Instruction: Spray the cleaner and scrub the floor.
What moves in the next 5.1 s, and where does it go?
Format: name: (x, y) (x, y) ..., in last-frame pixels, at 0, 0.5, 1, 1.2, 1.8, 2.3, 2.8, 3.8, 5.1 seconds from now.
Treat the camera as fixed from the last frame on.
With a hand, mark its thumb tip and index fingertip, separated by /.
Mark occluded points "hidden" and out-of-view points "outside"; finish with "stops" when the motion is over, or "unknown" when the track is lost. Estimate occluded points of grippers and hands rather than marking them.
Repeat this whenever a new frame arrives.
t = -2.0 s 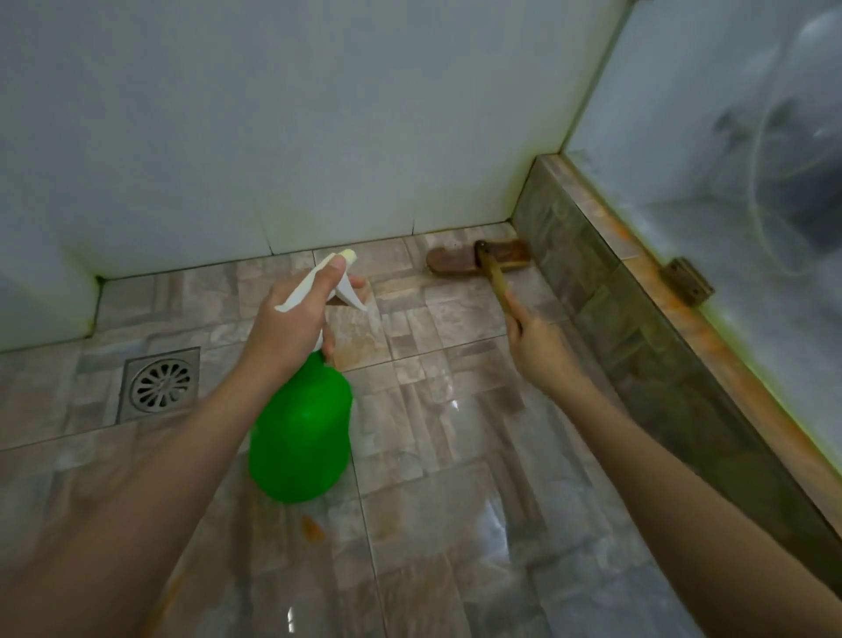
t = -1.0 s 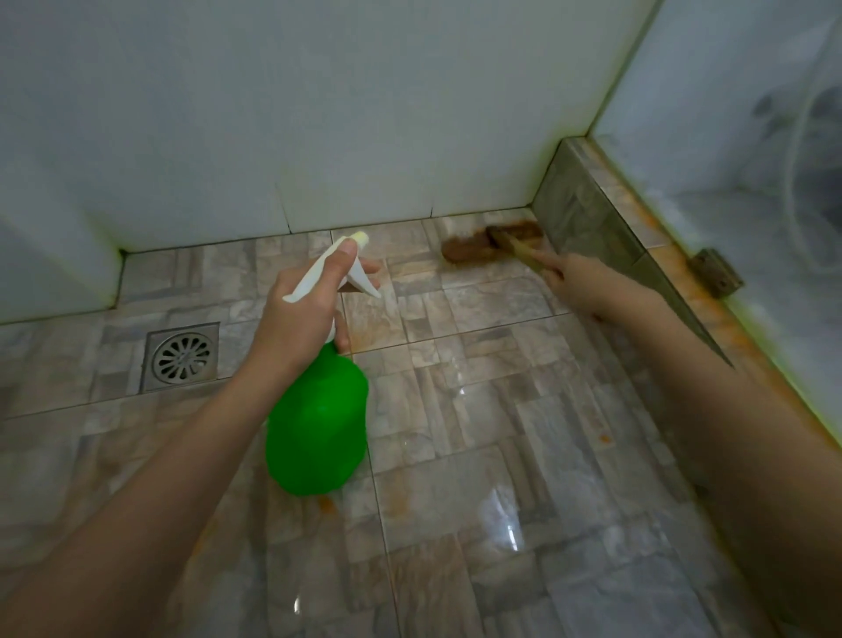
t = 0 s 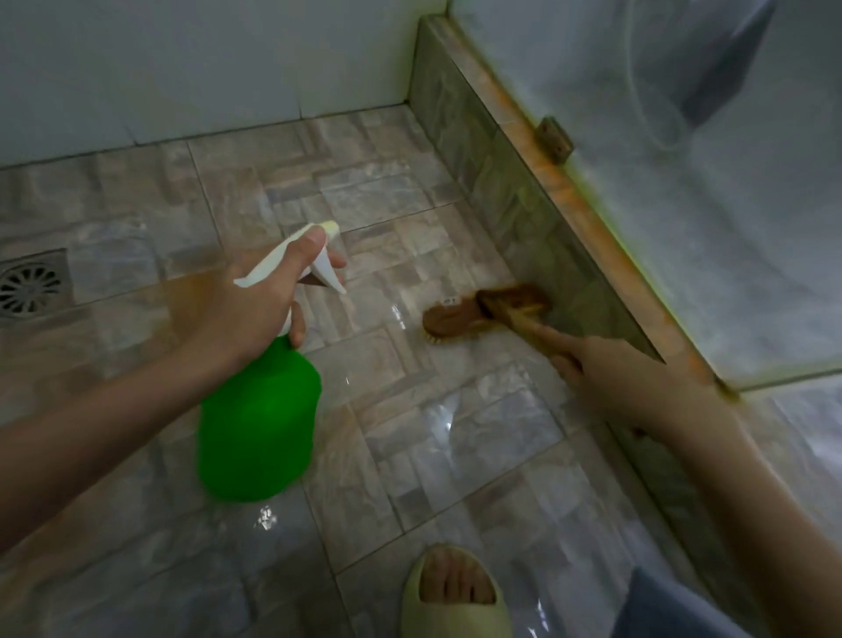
green spray bottle: (263, 397) (271, 417) (79, 455) (75, 448) outside outside outside outside outside
wooden scrub brush: (492, 310) (467, 267) (414, 278) (348, 222) (259, 250) (170, 201) (81, 205) outside outside
left hand: (322, 219)/(350, 242) (356, 258)/(353, 282) (189, 235)/(227, 263) (142, 237)/(179, 260) outside/(19, 222) outside outside outside outside
right hand: (548, 349)/(516, 325) (519, 315)/(497, 284) (468, 293)/(447, 279) (401, 252)/(357, 216) (319, 288)/(261, 227) (236, 239)/(169, 184) (173, 252)/(84, 191) (24, 284)/outside outside

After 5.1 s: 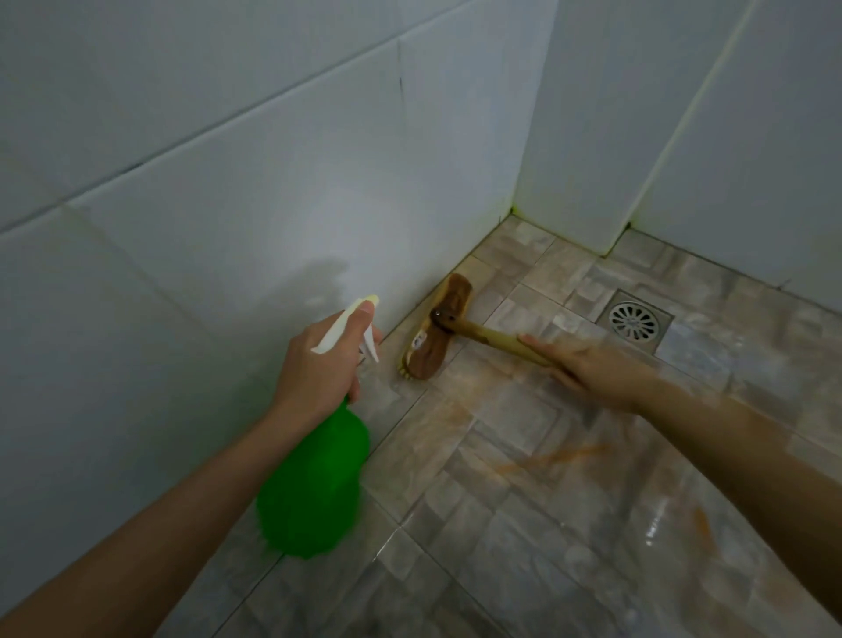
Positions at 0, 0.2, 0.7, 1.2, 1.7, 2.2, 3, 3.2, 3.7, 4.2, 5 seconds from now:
green spray bottle: (317, 460) (318, 459) (322, 449) (336, 426) (325, 433) (243, 547) outside outside outside outside outside
wooden scrub brush: (445, 325) (428, 327) (455, 288) (502, 233) (462, 285) (459, 290) (410, 339) (356, 382) (387, 357) (257, 499) outside
left hand: (367, 297)/(377, 345) (360, 292)/(366, 347) (374, 286)/(400, 318) (377, 271)/(405, 287) (352, 285)/(381, 306) (282, 359)/(301, 366) (160, 491)/(224, 494) (223, 459)/(271, 463) (169, 441)/(212, 439) outside outside
right hand: (546, 367)/(523, 330) (519, 362)/(531, 361) (509, 310)/(541, 332) (540, 254)/(576, 281) (521, 297)/(557, 316) (495, 323)/(526, 355) (445, 381)/(473, 414) (415, 420)/(446, 441) (422, 409)/(450, 441) (308, 563)/(337, 566) outside

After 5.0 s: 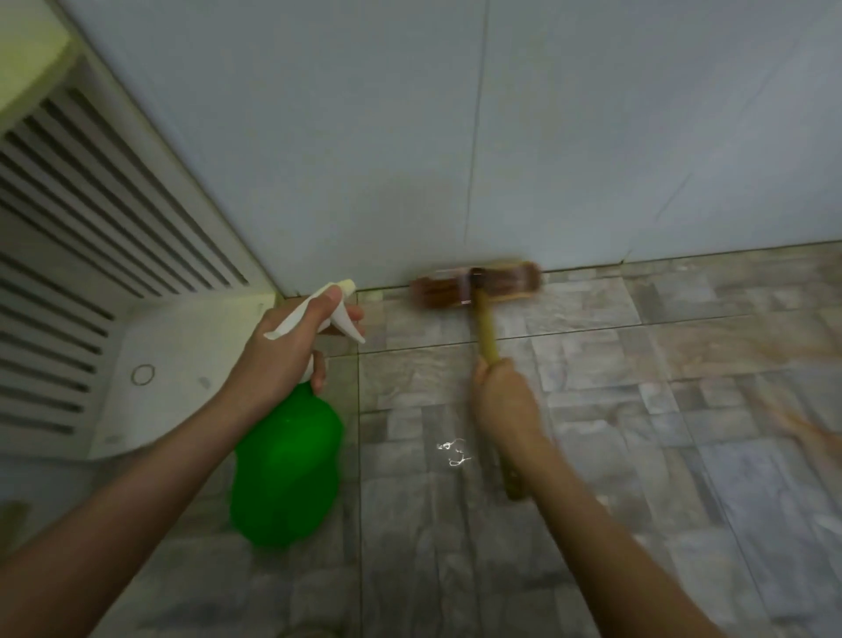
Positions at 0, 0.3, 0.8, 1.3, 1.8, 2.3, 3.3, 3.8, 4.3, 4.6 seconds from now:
green spray bottle: (289, 445) (251, 459) (242, 464) (187, 560) (189, 591) (232, 574) (409, 505) (564, 457) (673, 471) (696, 474)
wooden scrub brush: (479, 288) (519, 290) (393, 298) (434, 316) (464, 382) (514, 429) (701, 431) (833, 458) outside outside
left hand: (338, 281)/(371, 313) (314, 298)/(339, 321) (283, 300)/(312, 340) (299, 378)/(304, 437) (302, 396)/(332, 439) (330, 383)/(362, 412) (530, 350)/(532, 386) (778, 360)/(717, 411) outside/(810, 453) outside
right hand: (481, 354)/(492, 374) (510, 351)/(516, 379) (403, 364)/(421, 380) (462, 372)/(486, 392) (507, 459)/(530, 476) (562, 525)/(591, 551) (736, 523)/(754, 575) (821, 550)/(825, 599) outside outside

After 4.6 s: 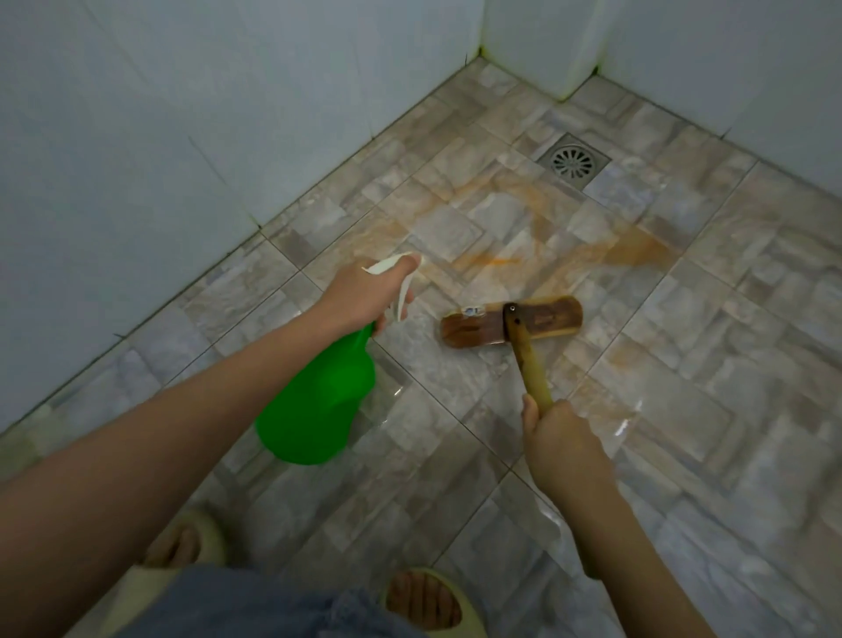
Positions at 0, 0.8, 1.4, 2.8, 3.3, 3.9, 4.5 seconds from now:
green spray bottle: (321, 384) (358, 366) (390, 370) (400, 331) (367, 305) (253, 294) (184, 255)
wooden scrub brush: (514, 324) (566, 251) (611, 357) (592, 236) (565, 231) (468, 245) (442, 228)
left hand: (416, 253)/(409, 300) (458, 228)/(445, 270) (504, 241)/(507, 278) (485, 197)/(477, 250) (468, 159)/(477, 208) (359, 162)/(378, 189) (266, 115)/(284, 152)
right hand: (527, 391)/(542, 421) (569, 299)/(567, 332) (613, 424)/(615, 461) (616, 294)/(625, 331) (572, 284)/(574, 313) (496, 272)/(501, 300) (427, 276)/(413, 302)

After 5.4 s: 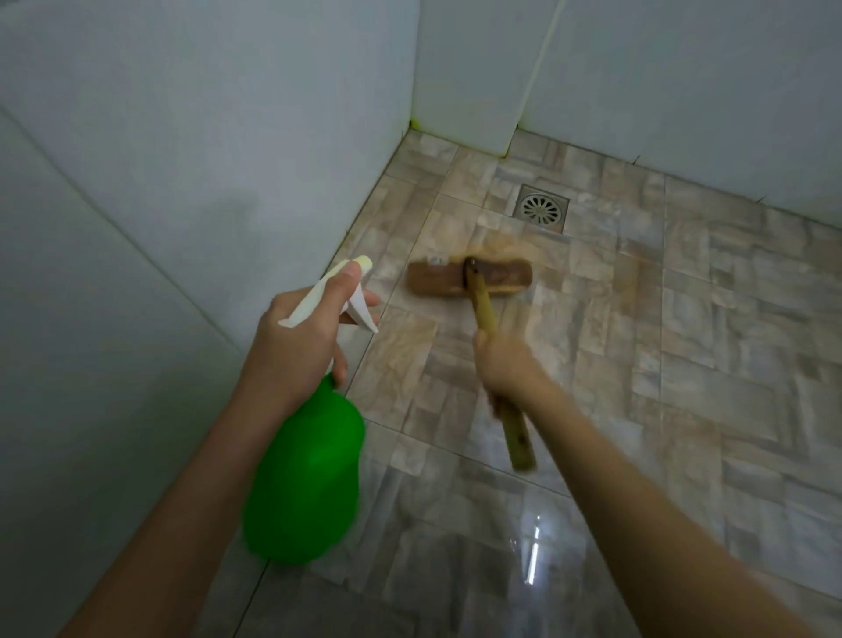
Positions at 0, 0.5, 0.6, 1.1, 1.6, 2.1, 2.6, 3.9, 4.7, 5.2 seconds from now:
green spray bottle: (307, 447) (335, 415) (336, 411) (353, 415) (374, 458) (401, 480) (445, 499) (645, 583) outside outside
wooden scrub brush: (474, 279) (485, 295) (490, 246) (526, 203) (550, 240) (579, 288) (637, 374) (709, 408) outside outside
left hand: (355, 252)/(385, 288) (382, 233)/(413, 263) (379, 232)/(412, 264) (403, 240)/(427, 271) (443, 276)/(465, 303) (483, 296)/(496, 324) (550, 334)/(551, 369) (791, 424)/(736, 449) outside outside
right hand: (478, 333)/(482, 364) (495, 351)/(501, 388) (495, 302)/(495, 330) (530, 239)/(532, 261) (560, 271)/(560, 300) (593, 325)/(598, 360) (653, 427)/(672, 472) (771, 475)/(790, 508) outside outside

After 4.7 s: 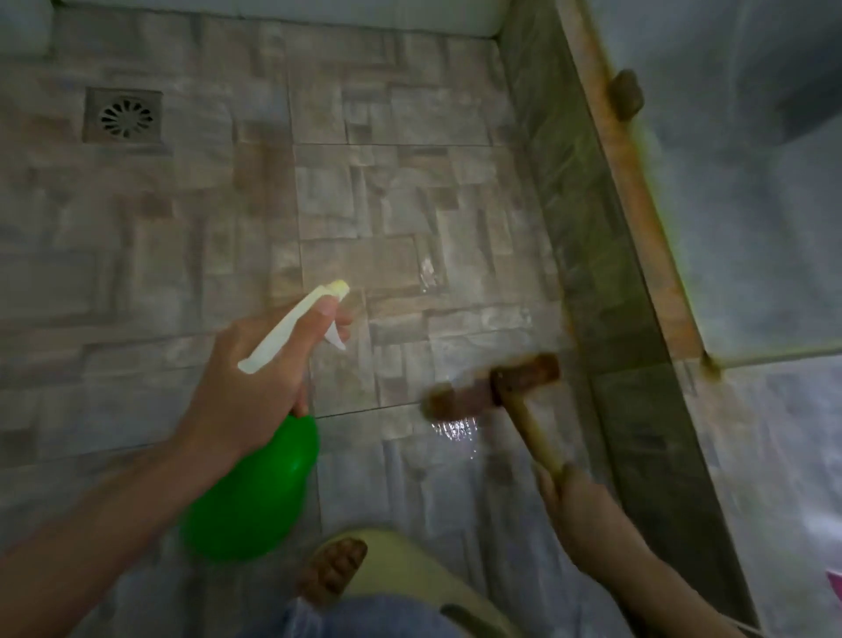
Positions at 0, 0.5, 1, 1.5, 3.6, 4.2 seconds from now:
green spray bottle: (255, 466) (355, 460) (351, 449) (358, 440) (281, 344) (306, 344)
wooden scrub brush: (497, 389) (546, 391) (524, 282) (542, 344) (525, 282) (491, 159)
left hand: (329, 289)/(358, 321) (436, 312)/(441, 350) (437, 292)/(445, 327) (502, 300)/(472, 353) (345, 193)/(368, 225) (365, 192)/(393, 221)
right hand: (536, 464)/(548, 485) (564, 466)/(569, 496) (527, 338)/(523, 370) (542, 418)/(536, 440) (524, 312)/(520, 346) (510, 181)/(515, 218)

